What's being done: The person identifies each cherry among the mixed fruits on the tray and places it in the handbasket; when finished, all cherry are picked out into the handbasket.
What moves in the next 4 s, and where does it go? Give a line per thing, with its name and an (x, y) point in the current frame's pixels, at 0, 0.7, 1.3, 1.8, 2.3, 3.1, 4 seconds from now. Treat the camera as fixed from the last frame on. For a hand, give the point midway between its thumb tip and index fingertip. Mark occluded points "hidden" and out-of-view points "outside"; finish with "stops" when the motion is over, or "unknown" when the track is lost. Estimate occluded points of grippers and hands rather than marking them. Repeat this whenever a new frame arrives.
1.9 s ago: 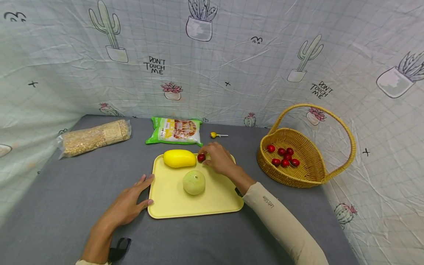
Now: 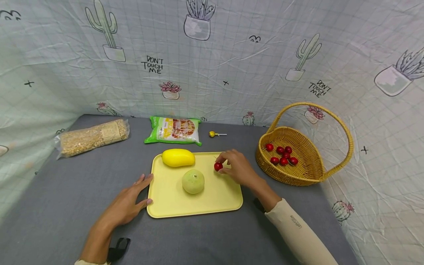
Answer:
red cherry: (218, 166) (235, 167) (251, 162) (264, 156) (272, 152) (272, 150) hidden
right hand: (216, 168) (233, 170) (250, 165) (263, 158) (271, 153) (271, 151) unknown

